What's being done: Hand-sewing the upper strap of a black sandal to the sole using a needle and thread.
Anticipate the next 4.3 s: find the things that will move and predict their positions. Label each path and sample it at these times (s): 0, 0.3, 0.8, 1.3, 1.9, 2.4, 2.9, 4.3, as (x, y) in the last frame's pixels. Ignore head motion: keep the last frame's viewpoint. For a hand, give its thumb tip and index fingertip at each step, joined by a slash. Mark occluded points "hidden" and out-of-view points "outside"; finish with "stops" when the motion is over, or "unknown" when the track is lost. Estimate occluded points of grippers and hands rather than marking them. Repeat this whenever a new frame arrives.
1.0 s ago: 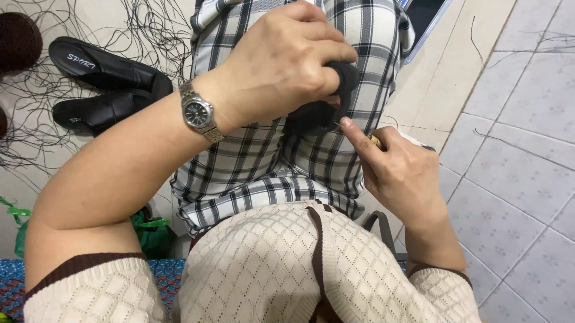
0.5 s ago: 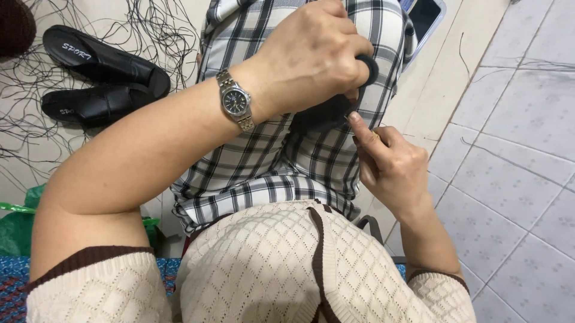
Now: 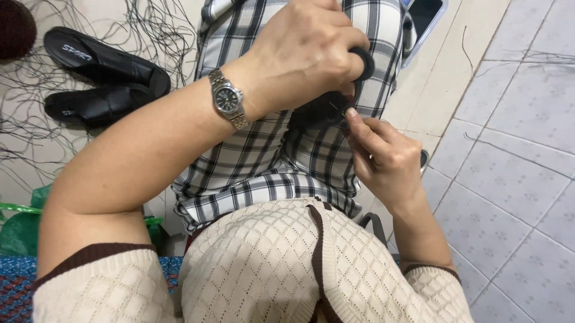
wooden-handled sewing awl: (366, 144) (353, 132) (347, 140) (383, 166) (385, 148) (360, 166) (364, 147) (375, 141)
black sandal with ridged sole: (329, 103) (330, 82) (330, 82) (333, 84) (333, 88) (330, 88) (330, 88) (331, 99)
black sewing thread: (335, 107) (327, 115) (320, 122) (344, 141) (347, 140) (319, 142) (328, 135) hidden
left hand: (356, 85)/(333, 77) (306, 126)/(285, 136) (304, 132)/(309, 120) (317, 135)/(324, 114) (325, 131)/(326, 92) (262, 134)/(256, 127) (300, 128)/(290, 132) (349, 97)/(321, 84)
right hand: (355, 132)/(348, 116) (349, 135)/(356, 123) (337, 138)/(341, 128) (359, 166)/(360, 144) (358, 154)/(359, 154) (348, 145)/(369, 147) (339, 141)/(347, 121) (376, 140)/(349, 119)

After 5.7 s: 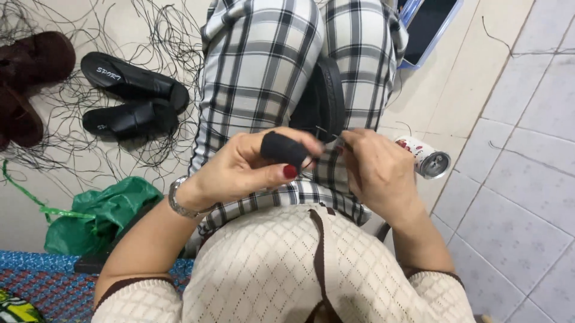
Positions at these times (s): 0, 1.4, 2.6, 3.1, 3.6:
wooden-handled sewing awl: (347, 144) (347, 145) (386, 155) (368, 159) (521, 163)
black sewing thread: (320, 135) (314, 138) (347, 151) (316, 147) (326, 145)
left hand: (300, 170)/(312, 162) (295, 156)/(320, 148) (330, 136)/(324, 102) (298, 164)/(298, 156) (156, 111)/(150, 91)
right hand: (350, 145)/(344, 135) (342, 143)/(347, 135) (358, 160)/(359, 160) (344, 164)/(332, 149) (555, 134)/(557, 135)

